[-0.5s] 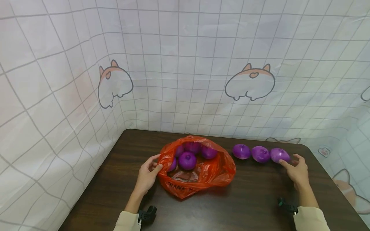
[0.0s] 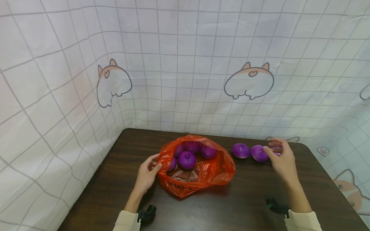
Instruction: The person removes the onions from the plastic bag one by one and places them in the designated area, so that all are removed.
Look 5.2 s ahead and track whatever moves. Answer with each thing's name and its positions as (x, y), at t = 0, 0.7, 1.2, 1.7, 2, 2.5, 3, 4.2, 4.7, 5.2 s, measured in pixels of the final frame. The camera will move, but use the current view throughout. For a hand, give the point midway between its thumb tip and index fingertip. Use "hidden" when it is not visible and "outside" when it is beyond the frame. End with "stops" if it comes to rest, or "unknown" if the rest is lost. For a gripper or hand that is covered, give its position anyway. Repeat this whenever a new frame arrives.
purple onion: (187, 160) (187, 160) (187, 160) (187, 160) (186, 160) (186, 161) (187, 162) (192, 156) (209, 151) (233, 152)
right hand: (263, 142) (204, 156) (190, 159) (186, 157) (186, 158) (185, 158) (185, 159) (191, 155) (208, 151) (231, 151)

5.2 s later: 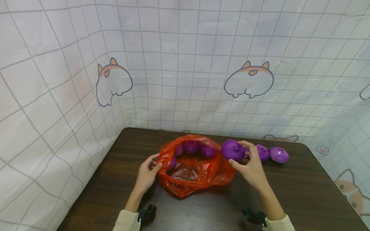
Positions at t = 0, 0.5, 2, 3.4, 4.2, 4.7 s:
purple onion: (233, 151) (244, 152) (247, 162) (245, 166) stops
right hand: (231, 150) (242, 150) (244, 159) stops

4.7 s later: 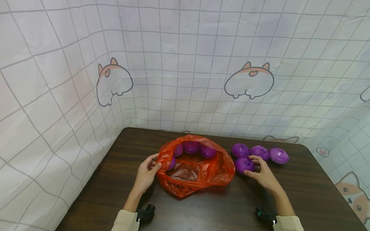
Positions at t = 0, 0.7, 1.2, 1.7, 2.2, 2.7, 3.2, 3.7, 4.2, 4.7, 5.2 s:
purple onion: (172, 163) (172, 163) (172, 163) (172, 163) (172, 163) (172, 163) (172, 162) (172, 161) (172, 161) (173, 160) (179, 163)
right hand: (244, 162) (246, 152) (235, 151) (201, 161) (179, 160) (172, 159) (169, 159) (170, 159) (170, 159) (170, 158) (178, 160)

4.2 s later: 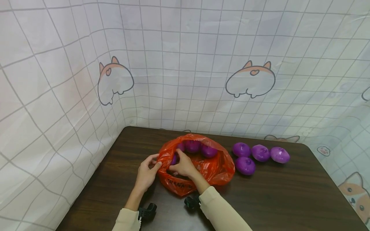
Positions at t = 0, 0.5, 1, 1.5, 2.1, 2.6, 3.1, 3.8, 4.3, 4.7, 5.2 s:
purple onion: (173, 160) (174, 159) (180, 162) (200, 159) (226, 154) (244, 149) (260, 150) (270, 156) (268, 161) (266, 165) (265, 168)
right hand: (171, 158) (171, 157) (178, 159) (200, 158) (225, 153) (243, 149) (259, 147) (267, 153) (265, 159) (264, 162) (262, 164)

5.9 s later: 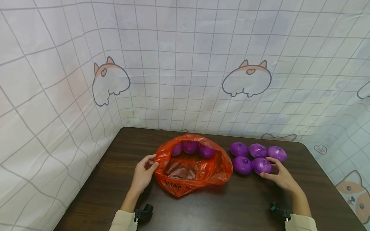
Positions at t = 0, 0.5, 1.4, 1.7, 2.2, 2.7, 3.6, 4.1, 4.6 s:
purple onion: (176, 150) (176, 150) (176, 150) (176, 150) (176, 150) (176, 150) (177, 149) (179, 152) (184, 156)
right hand: (259, 164) (261, 162) (231, 156) (213, 163) (190, 163) (180, 151) (175, 147) (176, 149) (182, 153)

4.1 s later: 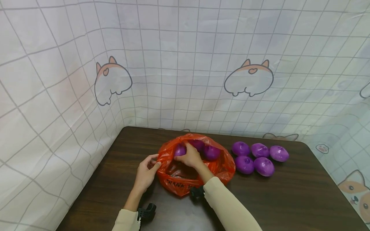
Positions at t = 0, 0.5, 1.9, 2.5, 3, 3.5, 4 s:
purple onion: (181, 151) (186, 155) (231, 150) (248, 148) (261, 149) (268, 150) (275, 153)
right hand: (178, 148) (184, 153) (230, 149) (245, 147) (258, 147) (265, 147) (272, 149)

